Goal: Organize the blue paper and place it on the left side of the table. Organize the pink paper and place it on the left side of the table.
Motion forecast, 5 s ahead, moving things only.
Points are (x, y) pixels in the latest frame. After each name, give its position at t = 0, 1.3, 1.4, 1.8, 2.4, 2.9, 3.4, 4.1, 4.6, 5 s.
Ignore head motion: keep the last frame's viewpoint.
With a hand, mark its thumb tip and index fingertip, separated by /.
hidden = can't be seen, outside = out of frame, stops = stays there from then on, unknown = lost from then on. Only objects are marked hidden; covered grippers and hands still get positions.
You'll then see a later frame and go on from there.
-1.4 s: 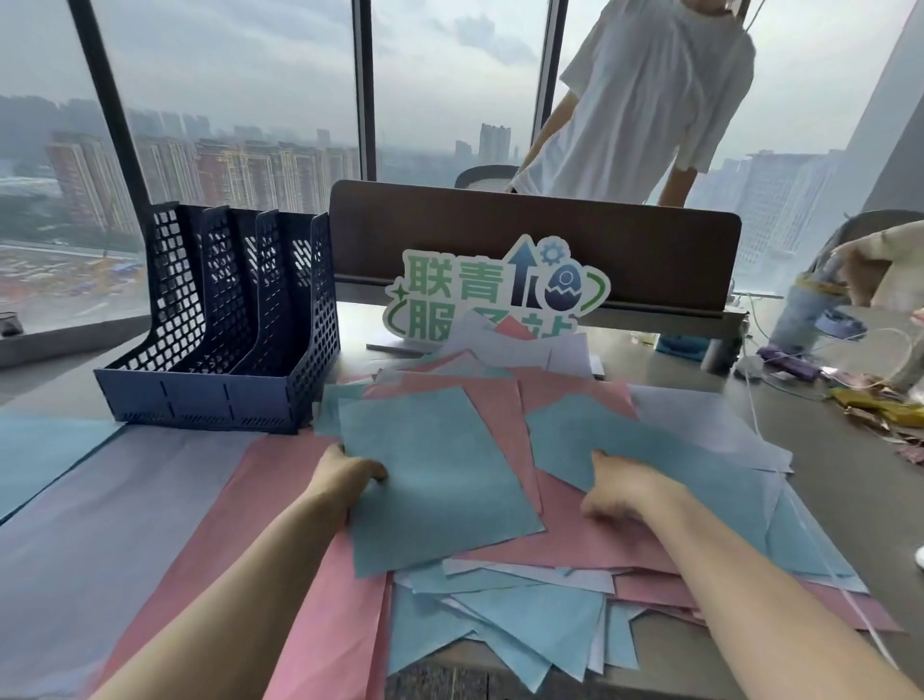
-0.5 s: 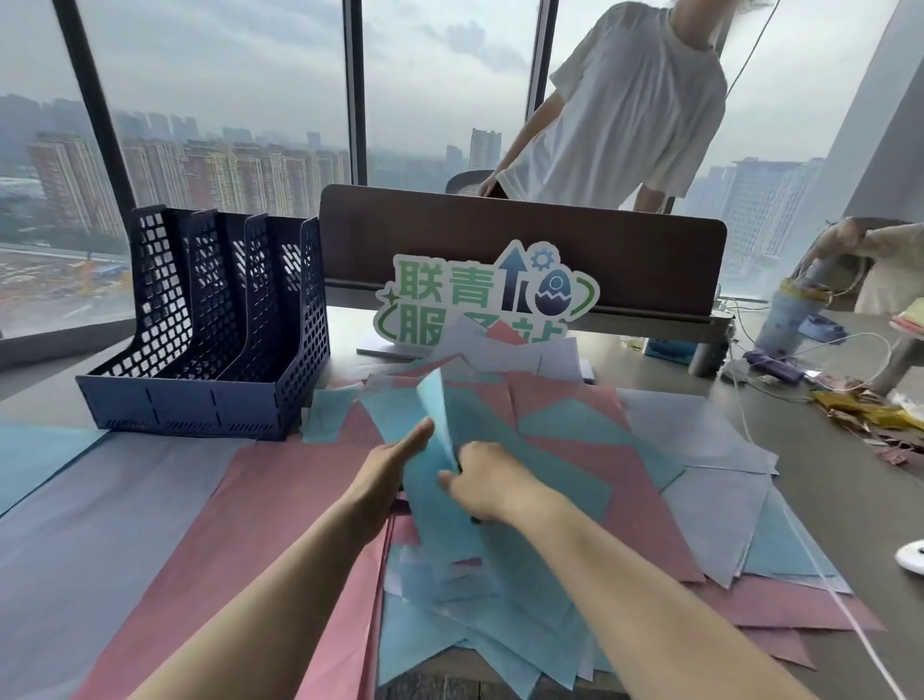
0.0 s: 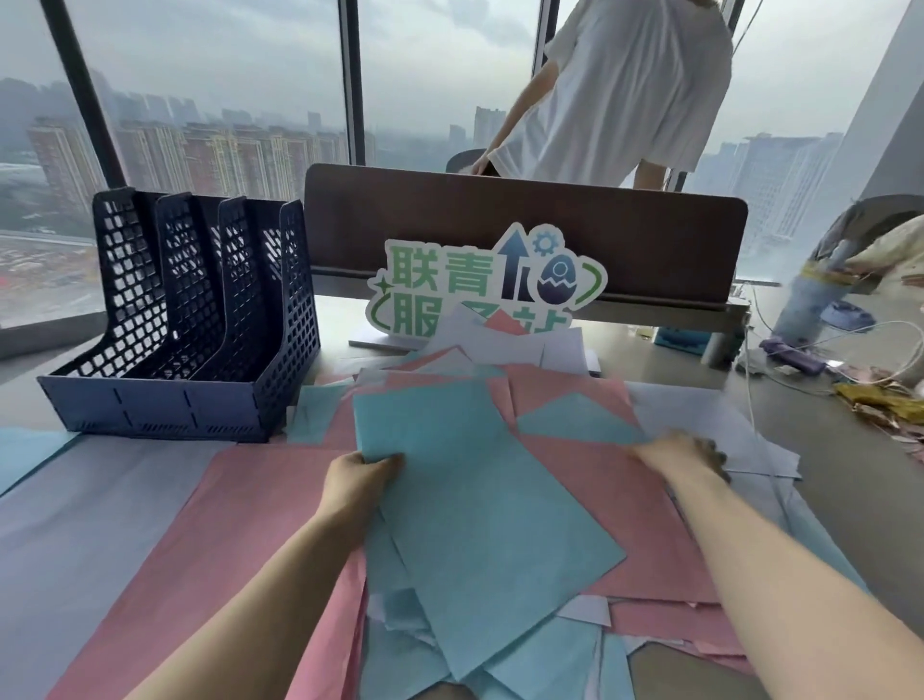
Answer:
stack of blue paper: (474, 512) (454, 487) (444, 483) (482, 459) (464, 412) (465, 356) (394, 353) outside outside outside
left hand: (404, 465)/(402, 465) (366, 455)/(393, 417) (360, 441)/(384, 402) (393, 386)/(399, 371) (411, 389)/(409, 341) (414, 384)/(390, 368) (340, 381)/(339, 361) outside outside outside
right hand: (627, 450)/(672, 449) (586, 183)/(568, 186) (576, 174)/(555, 178) (519, 287)/(503, 281) (519, 391)/(512, 382) (524, 397)/(532, 374) (478, 373)/(469, 350) outside outside outside

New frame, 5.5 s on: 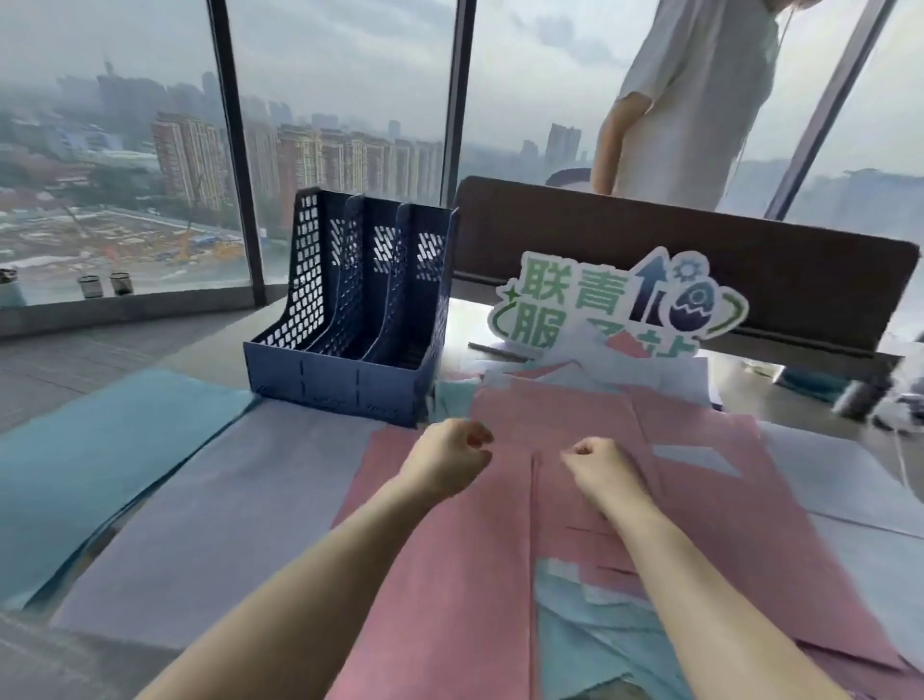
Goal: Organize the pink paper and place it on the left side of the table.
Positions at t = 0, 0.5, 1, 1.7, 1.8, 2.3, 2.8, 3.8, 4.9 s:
stack of pink paper: (563, 440) (562, 452) (655, 460) (619, 480) (644, 473) (572, 472) (565, 483) (564, 486) (572, 484)
left hand: (484, 455)/(491, 441) (575, 508)/(556, 460) (617, 543)/(610, 509) (754, 555)/(715, 535) (710, 499)/(662, 474) (542, 469)/(539, 461) (528, 471)/(522, 463) (538, 441)/(518, 448) (537, 472)/(534, 460)
right hand: (563, 455)/(566, 470) (642, 478)/(649, 482) (802, 496)/(793, 506) (710, 533)/(708, 534) (732, 530)/(711, 521) (720, 499)/(720, 471) (687, 507)/(711, 494) (640, 455)/(640, 460) (761, 505)/(783, 499)

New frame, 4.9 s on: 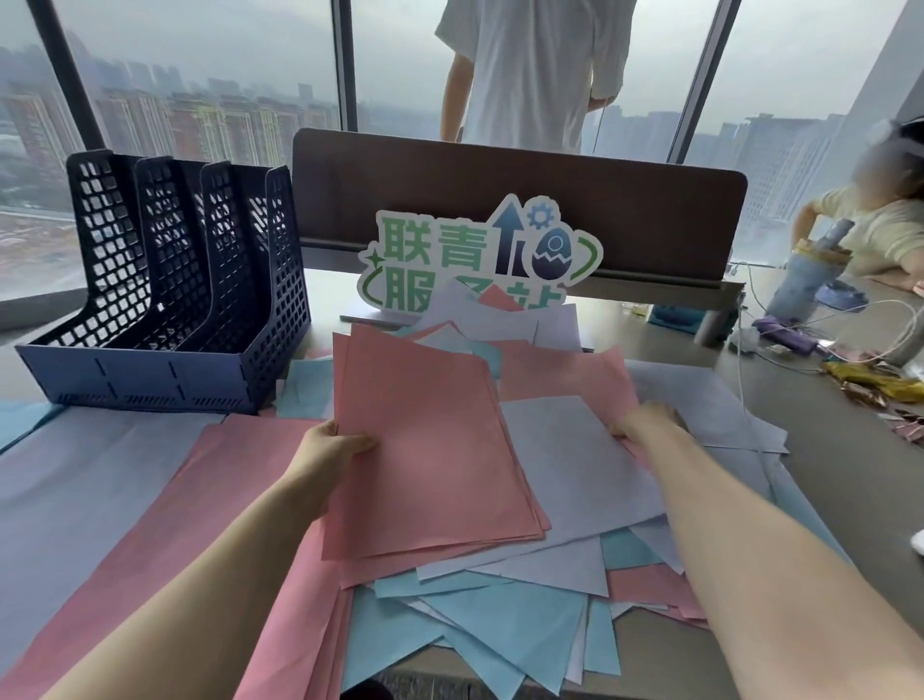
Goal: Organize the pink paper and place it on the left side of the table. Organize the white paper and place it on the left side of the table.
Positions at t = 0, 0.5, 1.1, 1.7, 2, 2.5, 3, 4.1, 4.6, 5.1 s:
stack of pink paper: (426, 450) (421, 446) (419, 438) (461, 356) (421, 351) (194, 597) (179, 547) stops
stack of white paper: (570, 469) (570, 469) (570, 469) (570, 469) (570, 469) (570, 469) (502, 489) (310, 490) (324, 503) (429, 494)
left hand: (375, 445)/(373, 433) (367, 448)/(371, 433) (379, 452)/(371, 428) (429, 382)/(411, 349) (367, 389)/(356, 358) (142, 564)/(162, 531) (281, 483)/(261, 450) (279, 462)/(291, 454) (290, 472)/(298, 471) (380, 457)/(380, 434)
right hand: (611, 440)/(632, 431) (621, 263)/(619, 257) (497, 437)/(487, 443) (532, 365)/(532, 365) (518, 366)/(512, 379) (327, 549)/(333, 565) (406, 530)/(450, 479) (488, 580)/(475, 500) (509, 437)/(489, 409) (590, 443)/(600, 414)

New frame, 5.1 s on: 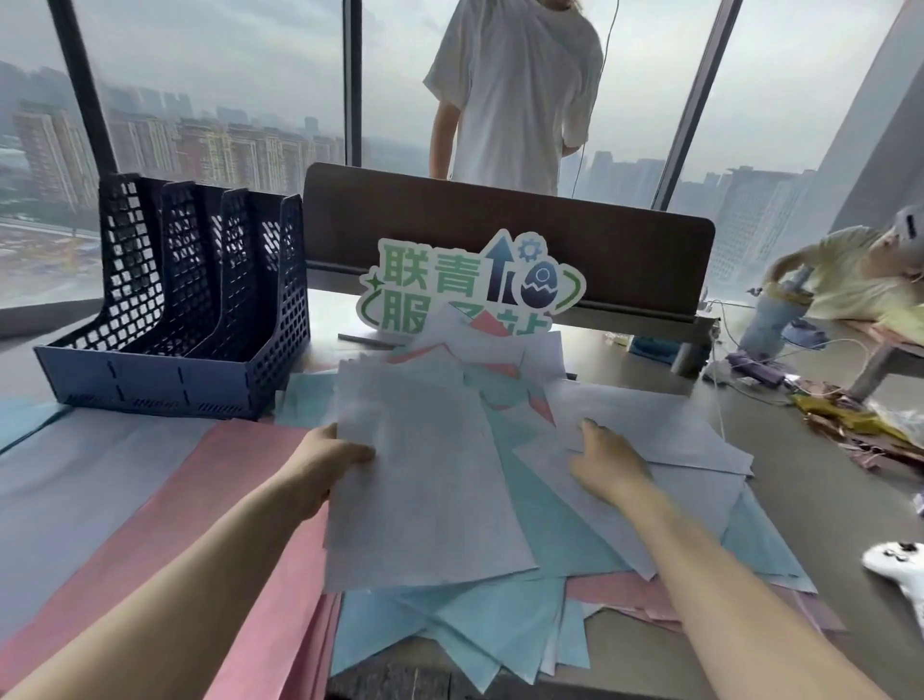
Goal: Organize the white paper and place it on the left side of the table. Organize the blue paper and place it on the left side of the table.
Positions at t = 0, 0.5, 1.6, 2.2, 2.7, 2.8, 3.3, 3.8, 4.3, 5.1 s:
stack of white paper: (422, 483) (440, 483) (430, 486) (423, 468) (468, 323) (464, 358) (408, 328) outside (68, 494) (68, 494)
stack of blue paper: (556, 520) (556, 520) (556, 520) (556, 520) (556, 520) (556, 520) (556, 520) (556, 520) (556, 520) (488, 487)
left hand: (374, 463)/(374, 441) (382, 473)/(386, 458) (370, 471)/(378, 456) (382, 472)/(379, 452) (422, 356)/(407, 339) (430, 393)/(415, 372) (344, 384)/(344, 370) outside outside (475, 475)/(445, 426)
right hand: (569, 457)/(580, 431) (579, 434)/(578, 424) (602, 440)/(585, 424) (482, 455)/(496, 424) (536, 360)/(531, 359) (521, 388)/(524, 383) (475, 369)/(468, 374) (107, 519)/(90, 535) (130, 499)/(144, 525) (541, 494)/(589, 461)

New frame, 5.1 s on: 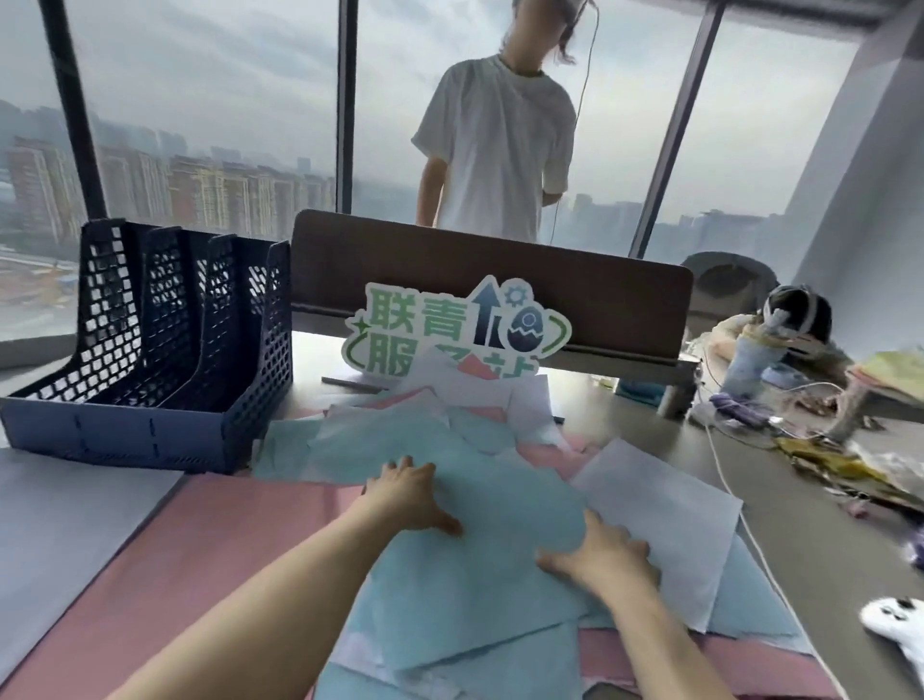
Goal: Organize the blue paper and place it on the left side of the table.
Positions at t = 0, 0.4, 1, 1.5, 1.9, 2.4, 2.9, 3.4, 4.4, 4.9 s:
stack of blue paper: (476, 556) (508, 571) (417, 465) (337, 526) (336, 529) (337, 510) (330, 515) (334, 515) (345, 529) (329, 452)
left hand: (463, 532)/(431, 477) (470, 504)/(453, 484) (364, 439)/(364, 444) (279, 500)/(283, 496) (271, 507)/(284, 495) (261, 458)/(282, 482) (282, 516)/(284, 493) (280, 514)/(285, 495) (267, 473)/(288, 470) (275, 430)/(278, 415)
right hand: (531, 554)/(580, 515) (604, 524)/(599, 503) (558, 446)/(557, 449) (475, 512)/(523, 490) (552, 427)/(553, 428) (433, 513)/(434, 516) (479, 509)/(505, 474) (519, 475)/(517, 469) (388, 405)/(371, 396) (399, 397)/(405, 405)

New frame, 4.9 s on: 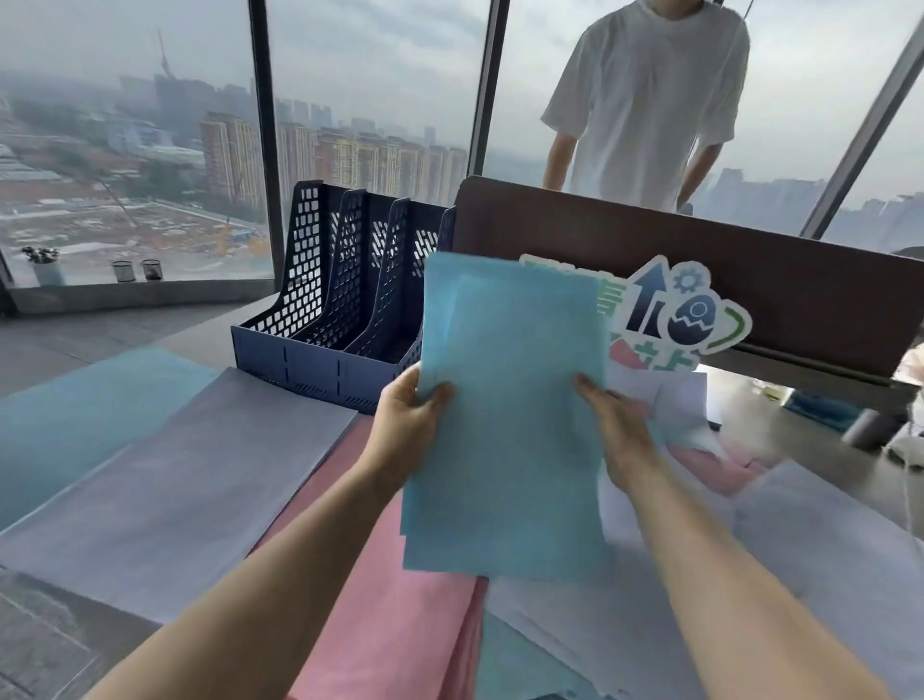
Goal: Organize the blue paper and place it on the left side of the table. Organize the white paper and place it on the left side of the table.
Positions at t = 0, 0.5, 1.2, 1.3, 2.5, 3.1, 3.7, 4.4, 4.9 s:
stack of blue paper: (508, 419) (569, 381) (71, 409) (40, 412) (128, 406) stops
stack of white paper: (606, 606) (606, 606) (606, 606) (606, 606) (606, 606) (634, 565) (467, 497) (441, 486) (486, 489)
left hand: (453, 388)/(459, 374) (506, 442)/(501, 430) (54, 411)/(43, 411) (14, 406)/(3, 409) (508, 492)/(504, 476) (579, 496)/(561, 488) (419, 464)/(407, 443) (398, 461)/(394, 448) (400, 450)/(415, 444)
right hand: (568, 375)/(566, 383) (609, 447)/(601, 437) (181, 447)/(173, 457) (143, 448)/(128, 458) (623, 509)/(648, 507) (723, 554)/(723, 555) (563, 516)/(566, 465) (688, 408)/(676, 395) (604, 424)/(603, 414)

